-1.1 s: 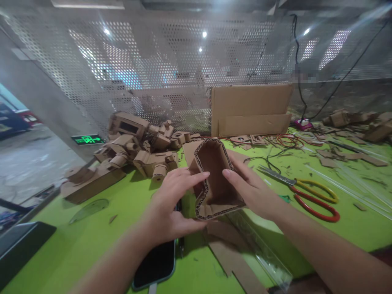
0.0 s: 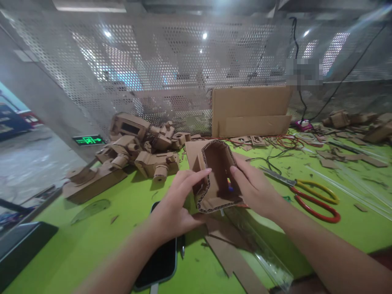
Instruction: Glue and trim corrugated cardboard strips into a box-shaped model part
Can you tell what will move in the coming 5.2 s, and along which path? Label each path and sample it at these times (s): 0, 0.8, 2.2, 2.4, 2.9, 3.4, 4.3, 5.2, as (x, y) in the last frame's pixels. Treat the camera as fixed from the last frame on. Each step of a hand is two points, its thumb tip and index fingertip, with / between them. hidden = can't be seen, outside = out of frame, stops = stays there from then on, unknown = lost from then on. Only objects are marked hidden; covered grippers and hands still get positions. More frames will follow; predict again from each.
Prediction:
folded corrugated cardboard model part: (216, 176) (222, 192) (222, 194) (222, 194) (225, 193) (225, 188) (232, 194) (233, 194)
left hand: (210, 212)/(211, 172) (213, 232)/(221, 186) (213, 237)/(219, 186) (214, 236)/(219, 185) (213, 232)/(221, 185) (214, 228)/(220, 183) (214, 233)/(226, 191) (213, 232)/(227, 192)
right hand: (232, 168)/(221, 151) (237, 164)/(225, 161) (235, 165)/(221, 161) (234, 164)/(222, 158) (235, 163)/(229, 158) (239, 163)/(228, 153) (240, 160)/(228, 159) (239, 158)/(226, 162)

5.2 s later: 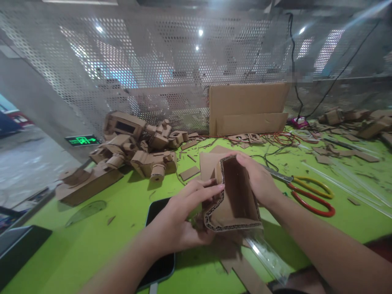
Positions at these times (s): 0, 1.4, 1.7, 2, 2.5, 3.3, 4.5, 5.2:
folded corrugated cardboard model part: (231, 192) (231, 192) (231, 196) (229, 201) (225, 202) (213, 193) (225, 181) (226, 182)
left hand: (212, 229)/(225, 190) (217, 230)/(227, 192) (217, 230)/(229, 192) (218, 239)/(228, 197) (219, 201)/(205, 200) (207, 182)/(194, 202) (215, 215)/(211, 193) (215, 215)/(212, 195)
right hand: (237, 155)/(224, 160) (228, 155)/(219, 158) (225, 163)/(218, 162) (219, 175)/(214, 169) (221, 174)/(213, 171) (211, 165)/(204, 163) (221, 159)/(217, 154) (225, 152)/(218, 153)

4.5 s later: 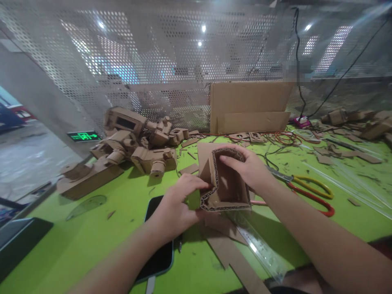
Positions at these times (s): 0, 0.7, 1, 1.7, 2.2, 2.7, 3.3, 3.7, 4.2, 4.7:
folded corrugated cardboard model part: (224, 179) (225, 180) (225, 179) (223, 181) (222, 184) (218, 199) (219, 197) (220, 196) (221, 193) (227, 182)
left hand: (214, 212)/(210, 190) (213, 212)/(211, 192) (213, 213)/(211, 192) (213, 212)/(210, 193) (210, 191)/(200, 186) (220, 200)/(208, 172) (218, 204)/(210, 175) (221, 206)/(212, 175) (214, 202)/(213, 172) (208, 189)/(206, 179)
right hand: (221, 157)/(217, 152) (225, 149)/(218, 150) (228, 146)/(222, 149) (227, 147)/(221, 155) (224, 148)/(222, 161) (217, 158)/(213, 168) (219, 157)/(213, 165) (221, 154)/(217, 164) (224, 151)/(220, 164) (235, 144)/(228, 154)

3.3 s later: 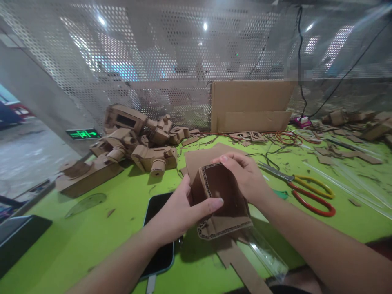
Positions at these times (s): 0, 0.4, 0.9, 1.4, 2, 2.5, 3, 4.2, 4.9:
folded corrugated cardboard model part: (220, 196) (222, 195) (223, 192) (229, 181) (230, 175) (230, 175) (227, 177) (221, 193) (220, 193)
left hand: (220, 203)/(212, 173) (223, 205)/(213, 174) (215, 201)/(215, 171) (210, 188)/(208, 178) (217, 214)/(212, 190) (216, 211)/(214, 188) (218, 204)/(204, 182) (226, 207)/(212, 171) (227, 206)/(211, 171)
right hand: (220, 155)/(215, 164) (223, 153)/(218, 163) (226, 150)/(222, 163) (237, 143)/(230, 153) (242, 139)/(239, 152) (245, 139)/(236, 147) (241, 143)/(233, 149) (227, 155)/(220, 161) (225, 153)/(217, 160)

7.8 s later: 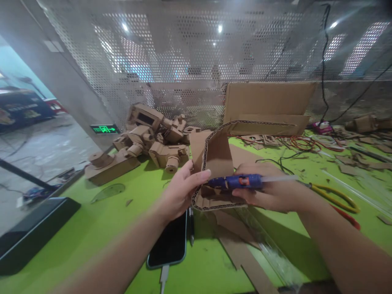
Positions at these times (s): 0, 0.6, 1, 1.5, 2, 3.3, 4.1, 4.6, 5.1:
folded corrugated cardboard model part: (216, 163) (219, 169) (220, 169) (218, 167) (204, 155) (198, 151) (201, 153) (205, 157) (211, 168)
blue hot glue gun: (238, 182) (236, 189) (237, 191) (241, 186) (247, 161) (254, 149) (247, 150) (254, 150) (252, 154)
left hand: (214, 172)/(212, 159) (217, 176)/(216, 162) (218, 177)/(217, 163) (217, 175)/(216, 162) (203, 160)/(205, 153) (191, 152)/(196, 149) (195, 154)/(200, 151) (199, 157)/(203, 155) unknown
right hand: (234, 193)/(241, 193) (230, 200)/(237, 197) (229, 202)/(242, 198) (236, 196)/(248, 196) (241, 169)/(240, 176) (267, 141)/(240, 152) (307, 149)/(234, 154) (253, 149)/(238, 160) (234, 162)/(240, 165)

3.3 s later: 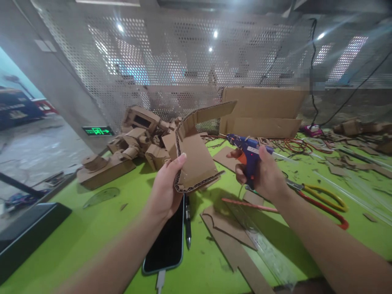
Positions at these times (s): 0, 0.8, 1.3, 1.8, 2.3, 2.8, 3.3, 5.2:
folded corrugated cardboard model part: (195, 154) (198, 156) (201, 160) (207, 171) (215, 183) stops
blue hot glue gun: (248, 152) (241, 153) (248, 153) (246, 157) (223, 176) (233, 168) (241, 167) (236, 174)
left hand: (188, 155)/(193, 152) (192, 157)/(197, 153) (196, 160)/(200, 157) unknown
right hand: (260, 144)/(236, 154) (296, 152)/(230, 157) (247, 152)/(234, 162) (230, 164)/(236, 168) (230, 188)/(223, 178) (230, 177)/(230, 173) (229, 175)/(235, 179) (225, 188)/(225, 183)

